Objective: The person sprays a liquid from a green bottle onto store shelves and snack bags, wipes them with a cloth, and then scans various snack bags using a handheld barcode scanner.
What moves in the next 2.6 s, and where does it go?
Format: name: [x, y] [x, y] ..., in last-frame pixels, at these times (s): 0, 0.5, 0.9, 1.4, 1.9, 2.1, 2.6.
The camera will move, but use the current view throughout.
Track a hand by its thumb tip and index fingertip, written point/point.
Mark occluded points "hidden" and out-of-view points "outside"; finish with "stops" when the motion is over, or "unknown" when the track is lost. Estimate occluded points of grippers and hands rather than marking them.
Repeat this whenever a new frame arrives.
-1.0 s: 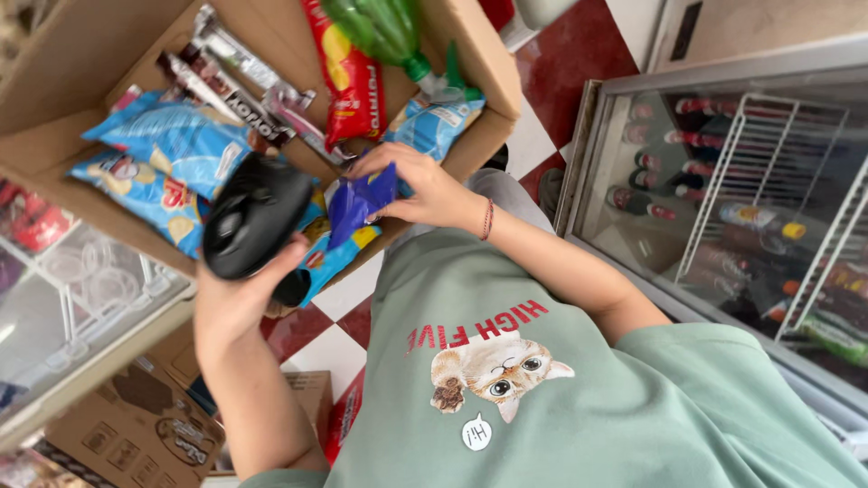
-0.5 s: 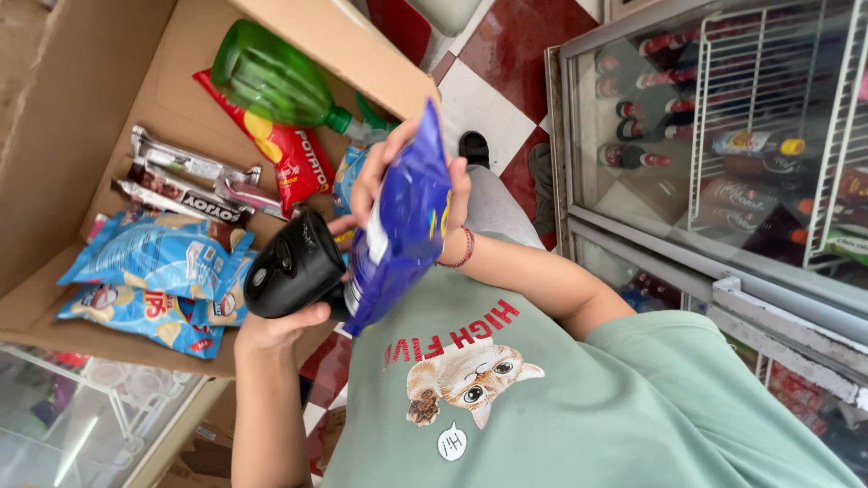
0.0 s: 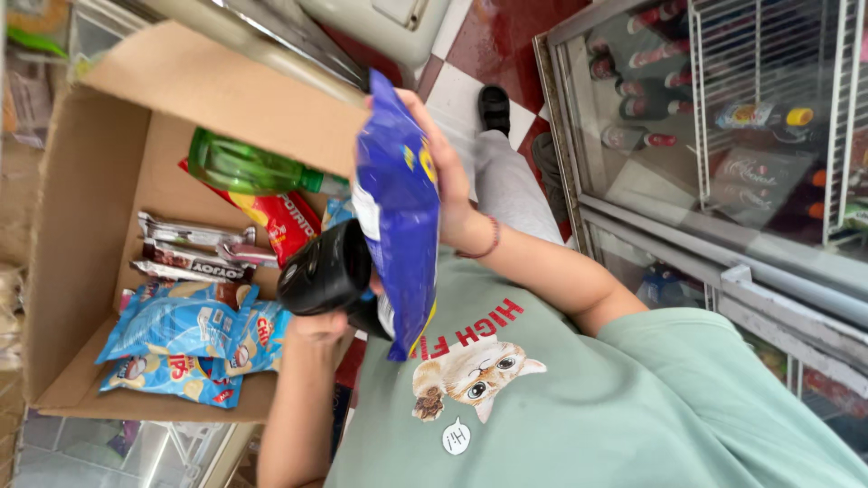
black handheld barcode scanner: [327, 271] [460, 146] [613, 70] outside outside outside outside
dark blue potato snack bag: [399, 214] [525, 22] outside outside outside outside outside
left hand: [347, 306]/[360, 237] [489, 185]/[467, 140] [630, 98]/[613, 56] [709, 23]/outside [718, 18]/outside [684, 14]/outside outside
right hand: [459, 138]/[385, 114] [514, 121]/[508, 56] outside outside outside outside outside

